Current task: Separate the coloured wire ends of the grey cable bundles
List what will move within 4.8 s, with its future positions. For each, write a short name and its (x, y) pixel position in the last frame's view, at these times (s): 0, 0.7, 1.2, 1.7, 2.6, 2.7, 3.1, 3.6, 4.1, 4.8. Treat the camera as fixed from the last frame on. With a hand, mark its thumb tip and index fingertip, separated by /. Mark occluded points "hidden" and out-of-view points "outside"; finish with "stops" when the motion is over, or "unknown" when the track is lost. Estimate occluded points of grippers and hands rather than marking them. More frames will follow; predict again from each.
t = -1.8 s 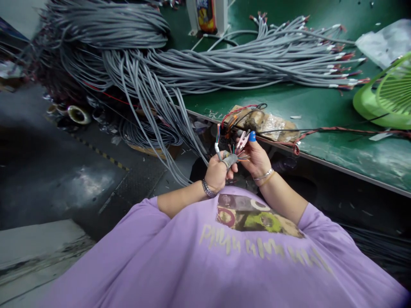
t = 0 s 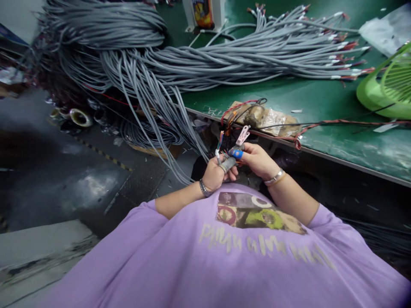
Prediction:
left hand: (237, 158)/(232, 165) (229, 151)/(227, 157) (234, 155)/(230, 164) (234, 157)/(230, 165) (239, 150)/(233, 157) (240, 151)/(234, 158) (239, 151)/(233, 158) (237, 152)/(233, 160) (239, 150)/(233, 158) (236, 149)/(232, 156)
right hand: (234, 154)/(235, 155) (231, 153)/(237, 155) (245, 146)/(237, 151) (231, 154)/(235, 155) (254, 121)/(239, 137) (254, 120)/(240, 135) (256, 119)/(241, 136) (249, 126)/(241, 136) (253, 120)/(241, 133) (251, 124)/(242, 136)

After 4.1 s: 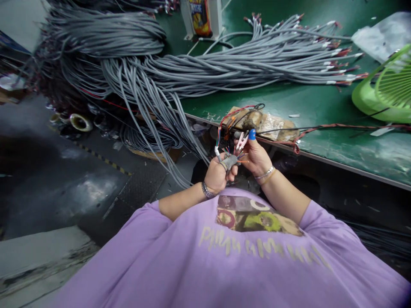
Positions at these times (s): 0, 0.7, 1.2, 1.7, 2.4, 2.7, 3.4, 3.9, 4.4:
left hand: (238, 155)/(233, 163) (235, 154)/(231, 161) (235, 153)/(233, 160) (232, 161)/(229, 169) (235, 161)/(229, 169) (244, 165)/(239, 173) (233, 153)/(232, 167) (232, 158)/(231, 169) (233, 160)/(229, 167)
right hand: (252, 125)/(240, 138) (250, 129)/(241, 141) (249, 127)/(241, 138) (248, 147)/(239, 157) (241, 157)/(239, 160) (235, 163)/(236, 163) (234, 159)/(239, 163) (233, 163)/(237, 165) (238, 161)/(240, 161)

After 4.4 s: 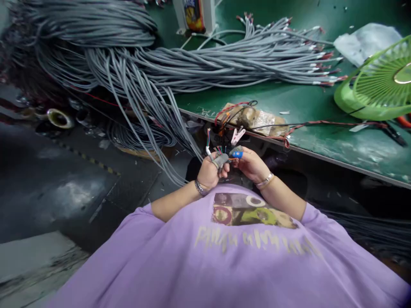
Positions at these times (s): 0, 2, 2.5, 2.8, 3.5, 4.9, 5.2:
grey cable bunch with coloured wire ends: (222, 154) (223, 147) (222, 151) (223, 155) (230, 160) (224, 148) (225, 149)
left hand: (228, 154)/(224, 162) (229, 150)/(223, 156) (228, 153)/(226, 155) (232, 158)/(225, 163) (241, 165)/(232, 169) (231, 149)/(229, 156) (232, 149)/(228, 156)
right hand: (232, 155)/(234, 156) (242, 124)/(234, 134) (246, 127)/(233, 142) (232, 153)/(234, 154) (232, 148)/(236, 152) (241, 131)/(240, 142) (246, 120)/(232, 135)

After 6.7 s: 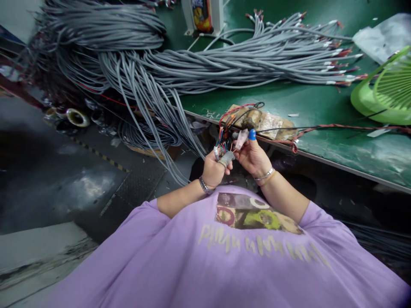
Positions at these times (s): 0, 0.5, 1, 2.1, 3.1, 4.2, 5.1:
grey cable bunch with coloured wire ends: (225, 151) (221, 154) (241, 169) (235, 171) (229, 164) stops
left hand: (233, 151)/(229, 159) (223, 150)/(230, 150) (248, 172)/(246, 171) (243, 175)/(234, 177) (237, 165)/(232, 169) stops
right hand: (252, 126)/(239, 138) (261, 138)/(250, 147) (254, 173)/(252, 163) (234, 172)/(239, 169) (228, 161)/(231, 159) (234, 157)/(239, 160) (234, 160)/(238, 160)

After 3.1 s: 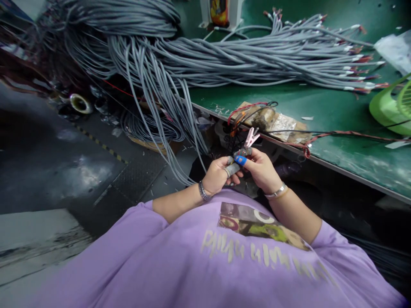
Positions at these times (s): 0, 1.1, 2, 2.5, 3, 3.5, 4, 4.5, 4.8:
grey cable bunch with coloured wire ends: (235, 163) (237, 161) (237, 162) (235, 162) (235, 160) (238, 162) (247, 175) (247, 178) (247, 179)
left hand: (244, 165)/(238, 168) (244, 160)/(235, 168) (245, 163)/(235, 169) (240, 161)/(231, 168) (240, 159)/(231, 166) (243, 160)/(232, 165) (252, 178)/(242, 178) stops
right hand: (235, 160)/(238, 158) (242, 156)/(245, 160) (241, 159)/(245, 160) (242, 160)/(243, 161) (239, 159)/(243, 161) (248, 165)/(248, 163) (245, 166)/(249, 165) (248, 169)/(252, 169) (242, 166)/(249, 168)

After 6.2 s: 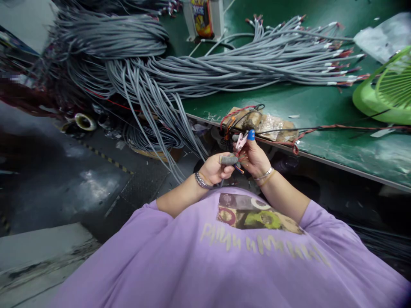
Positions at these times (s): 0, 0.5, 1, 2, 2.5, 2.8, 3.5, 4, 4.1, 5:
right hand: (253, 126)/(237, 140) (253, 125)/(238, 140) (246, 132)/(239, 143) (257, 125)/(238, 139) (251, 128)/(239, 142) (249, 125)/(238, 136) (246, 131)/(238, 137) (250, 127)/(239, 139) (250, 127)/(239, 136) (248, 130)/(240, 139)

